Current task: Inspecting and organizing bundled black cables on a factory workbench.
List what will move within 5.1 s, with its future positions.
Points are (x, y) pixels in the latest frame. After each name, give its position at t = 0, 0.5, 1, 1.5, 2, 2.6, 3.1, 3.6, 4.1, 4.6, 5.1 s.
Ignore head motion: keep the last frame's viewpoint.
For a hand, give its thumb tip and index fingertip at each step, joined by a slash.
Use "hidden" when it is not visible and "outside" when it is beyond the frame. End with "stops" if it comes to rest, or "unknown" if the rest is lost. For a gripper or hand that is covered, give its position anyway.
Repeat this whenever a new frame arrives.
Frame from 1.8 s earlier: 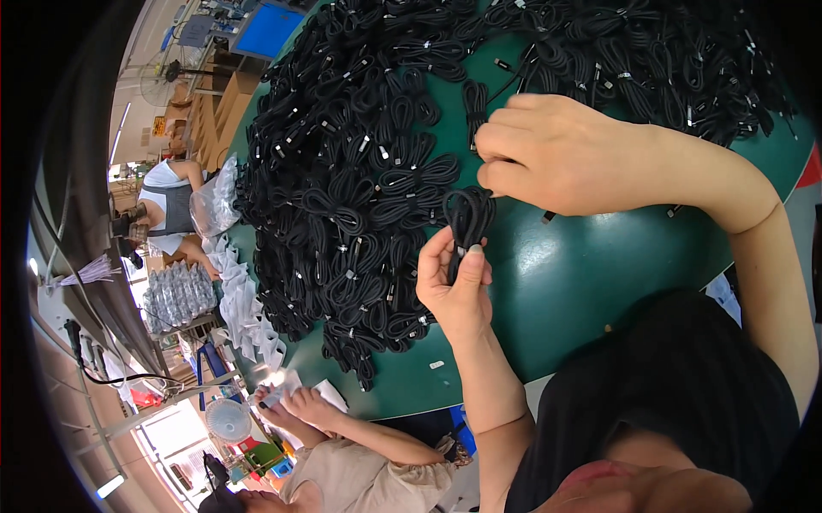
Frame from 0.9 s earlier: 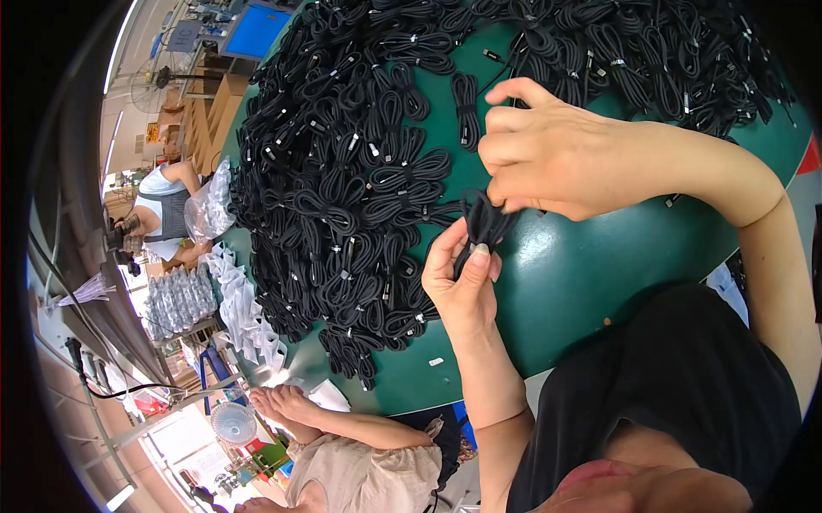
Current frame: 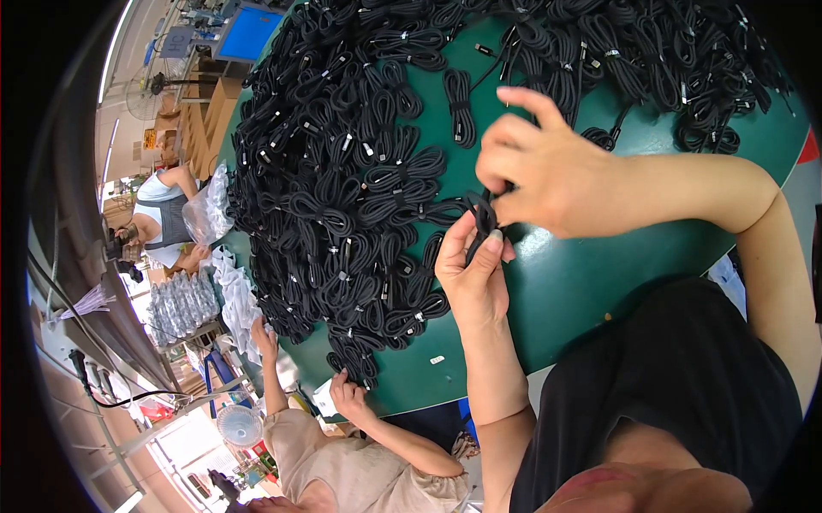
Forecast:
bundled black cable: (484, 231) (474, 220) (500, 208) (321, 213) stops
bundled black cable: hidden hidden (535, 90) (539, 108) (465, 233) (479, 245) (463, 234) (459, 231) (507, 240) (515, 225) (341, 265)
left hand: (490, 238)/(475, 211) (482, 233)/(456, 205) (508, 227)/(505, 210) (371, 279)/(393, 220) (452, 249)/(473, 207) (447, 235)/(510, 236) (459, 245)/(457, 207) (453, 244)/(455, 209) (475, 243)/(517, 218) (502, 235)/(532, 207) (349, 312)/(363, 235)
right hand: (530, 211)/(526, 209) (491, 185)/(476, 136) (493, 175)/(471, 170) (583, 168)/(551, 163) (557, 271)/(524, 240) (530, 217)/(496, 198) (524, 214)/(516, 203) (542, 220)/(535, 206) (499, 226)/(476, 195) (488, 177)/(495, 178) (483, 94)/(473, 85)

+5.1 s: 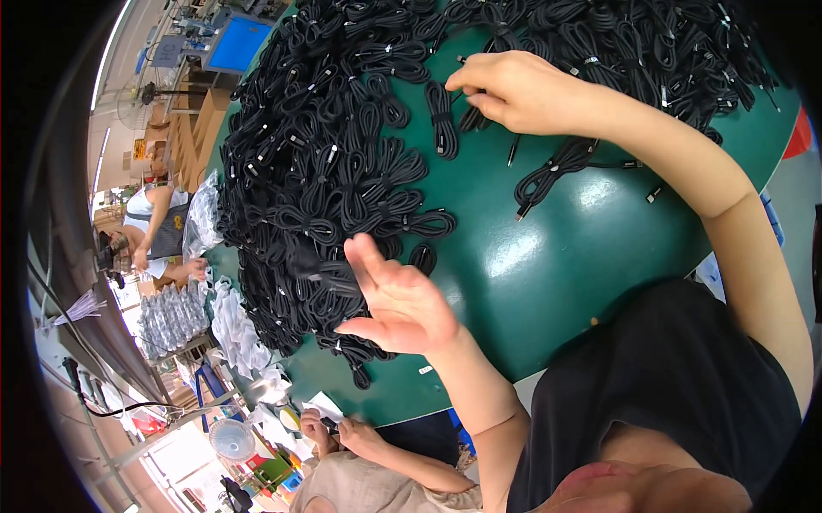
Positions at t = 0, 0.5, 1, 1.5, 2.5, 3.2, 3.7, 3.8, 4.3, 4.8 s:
bundled black cable: (482, 105) (453, 208) (467, 214) (462, 214) (436, 225) (436, 218) (477, 211) (493, 215) (361, 236) (319, 286)
bundled black cable: (554, 171) (554, 171) (554, 171) (554, 171) (554, 171) (554, 171) (554, 171) (554, 171) (554, 171) (458, 225)
left hand: (338, 319)/(351, 242) (466, 241)/(475, 203) (479, 231)/(466, 210) (449, 240)/(479, 207) (464, 239)/(447, 203) (474, 238)/(448, 204) (503, 246)/(488, 198) (513, 253)/(508, 202) (375, 275)/(372, 226) (463, 234)/(470, 208)
right hand: (467, 103)/(459, 94) (437, 201)/(402, 170) (478, 191)/(443, 171) (441, 168)/(432, 176) (432, 201)/(428, 185) (445, 212)/(449, 197) (441, 184)/(414, 163) (439, 185)/(407, 178) (475, 114)/(476, 106) (491, 235)/(460, 206)

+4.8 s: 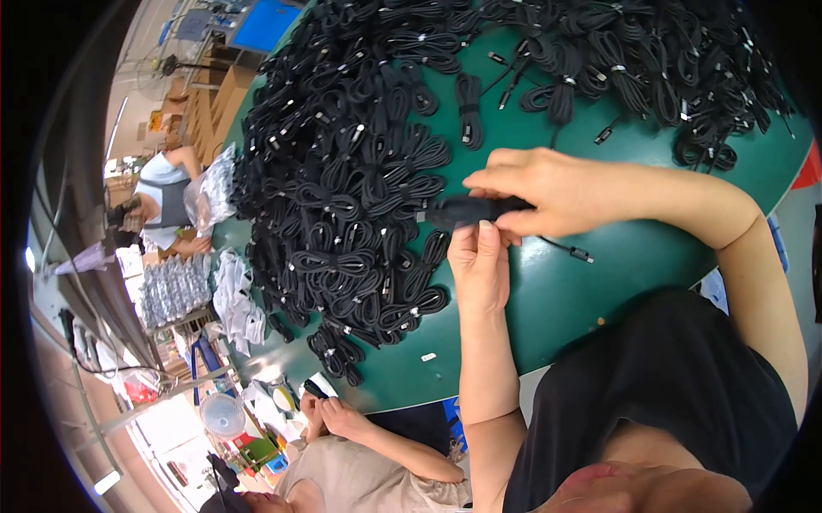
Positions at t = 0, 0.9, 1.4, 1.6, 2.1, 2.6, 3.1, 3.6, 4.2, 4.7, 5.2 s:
bundled black cable: (478, 212) (411, 226) (419, 220) (425, 222) (455, 214) (467, 203) (485, 222) (486, 207) hidden hidden hidden
bundled black cable: (559, 90) (559, 90) (559, 90) (559, 90) (559, 90) (559, 90) (559, 90) (559, 90) (473, 144) (431, 199) (455, 228)
left hand: (481, 223)/(490, 198) (433, 223)/(425, 210) (434, 221)/(439, 214) (438, 224)/(446, 217) (459, 221)/(480, 207) (452, 223)/(477, 192) (478, 219)/(487, 199) (490, 214)/(510, 217) (486, 211)/(440, 184) (462, 222)/(452, 204) (453, 221)/(460, 188)
right hand: (509, 225)/(481, 195) (480, 214)/(485, 207) (497, 216)/(497, 201) (489, 207)/(489, 196) (469, 182)/(460, 159) (457, 160)/(461, 149) (482, 208)/(485, 191) (464, 170)/(460, 164) (479, 160)/(466, 146) (420, 172)/(426, 161) (450, 213)/(449, 208)

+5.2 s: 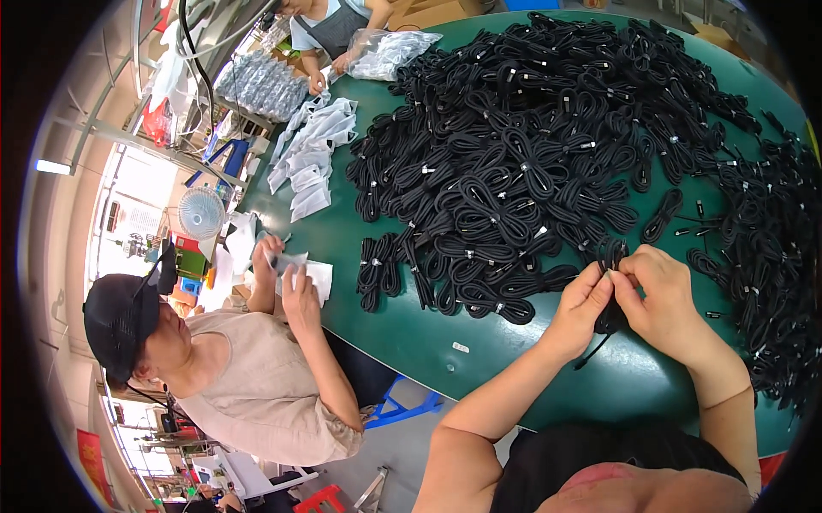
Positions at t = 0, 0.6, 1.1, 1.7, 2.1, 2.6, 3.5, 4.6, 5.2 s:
bundled black cable: (610, 285) (613, 281) (612, 279) (612, 285) (607, 288) (652, 225) (576, 251) (581, 263) (582, 263)
left hand: (608, 278)/(624, 261) (609, 277)/(621, 266) (613, 274)/(624, 262) (613, 283)/(625, 272) (604, 274)/(619, 281) (579, 287)/(588, 268) (570, 263)/(544, 209) (588, 273)/(579, 247) (596, 273)/(592, 251)
right hand: (621, 273)/(629, 271) (622, 266)/(634, 273) (621, 262)/(633, 276) (624, 268)/(632, 232) (620, 271)/(607, 234) (667, 275)/(689, 255) (618, 263)/(611, 217) (619, 282)/(618, 272) (618, 280)/(617, 269)

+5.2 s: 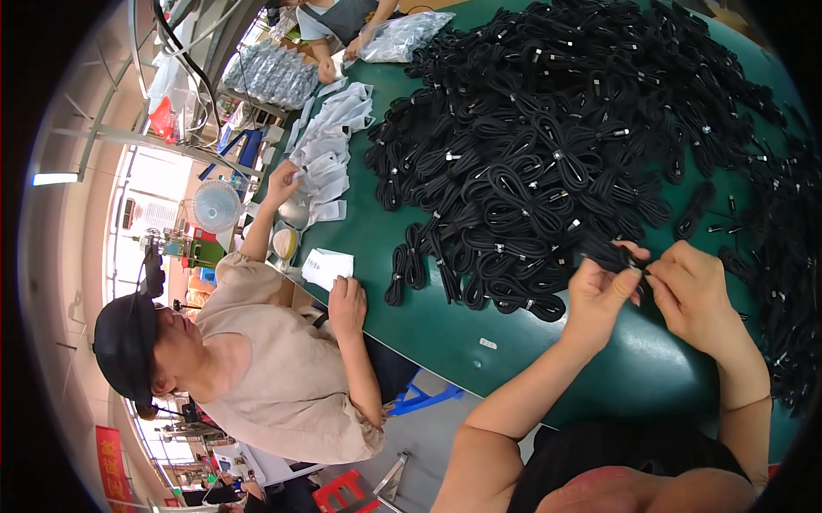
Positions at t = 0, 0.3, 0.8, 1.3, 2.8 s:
bundled black cable: (622, 262) (609, 258) (624, 264) (632, 247) (651, 267)
left hand: (634, 273)/(631, 248) (617, 268)/(614, 243) (630, 277)/(630, 247) (602, 250)/(593, 218) (616, 284)/(625, 260)
right hand: (657, 282)/(658, 271) (659, 280)/(663, 269) (652, 293)/(656, 277) (662, 254)/(664, 221) (684, 236)/(679, 222)

